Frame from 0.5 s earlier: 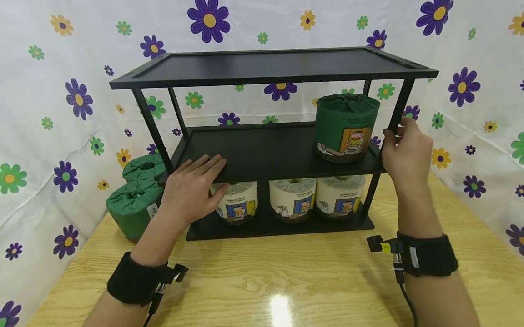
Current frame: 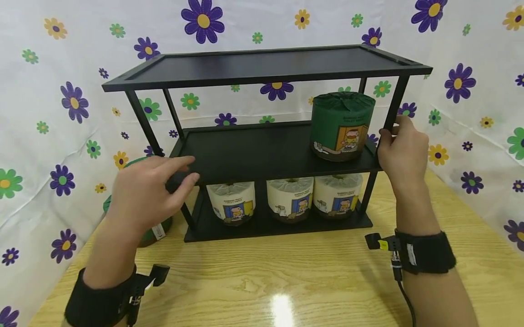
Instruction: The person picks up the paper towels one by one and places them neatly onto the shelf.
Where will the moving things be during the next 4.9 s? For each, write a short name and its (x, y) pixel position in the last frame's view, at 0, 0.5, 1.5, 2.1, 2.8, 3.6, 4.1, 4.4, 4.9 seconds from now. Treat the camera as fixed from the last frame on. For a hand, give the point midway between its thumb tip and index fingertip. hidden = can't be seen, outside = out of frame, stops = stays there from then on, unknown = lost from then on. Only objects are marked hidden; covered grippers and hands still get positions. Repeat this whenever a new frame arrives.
green-wrapped paper roll: (146, 216) (146, 216) (145, 216) (144, 217) (134, 224) (155, 222) (178, 189) (184, 171) (189, 158)
left hand: (188, 169) (128, 167) (156, 191) (151, 195) (144, 200) (169, 205) (191, 194) (198, 177) (204, 164)

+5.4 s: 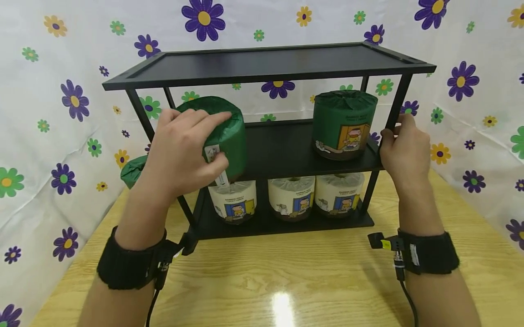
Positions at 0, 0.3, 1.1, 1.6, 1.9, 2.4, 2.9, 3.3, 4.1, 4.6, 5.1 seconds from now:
left hand: (220, 135) (222, 124) (214, 134) (207, 137) (201, 137) (210, 134) (212, 137) (213, 141) (226, 145) (216, 141) (230, 146)

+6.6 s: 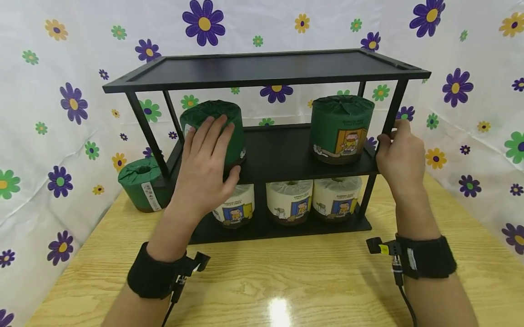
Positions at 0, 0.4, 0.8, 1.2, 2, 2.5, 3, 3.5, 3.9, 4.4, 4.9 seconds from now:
left hand: (229, 147) (227, 146) (222, 145) (232, 146) (225, 147) (222, 143) (230, 143) (222, 140) (218, 138) (220, 137) (216, 135)

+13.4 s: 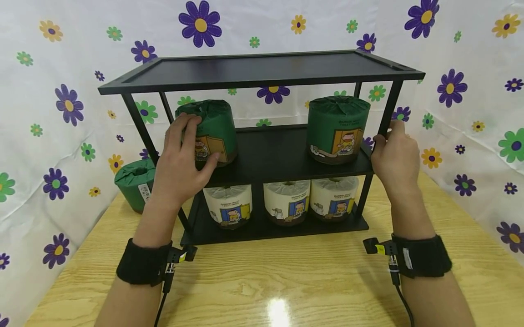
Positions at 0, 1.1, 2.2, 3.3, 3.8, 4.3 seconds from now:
green-wrapped paper roll: (207, 134) (208, 135) (208, 136) (236, 135) (263, 135) (282, 133)
left hand: (204, 138) (206, 138) (204, 135) (217, 143) (236, 155) (253, 161)

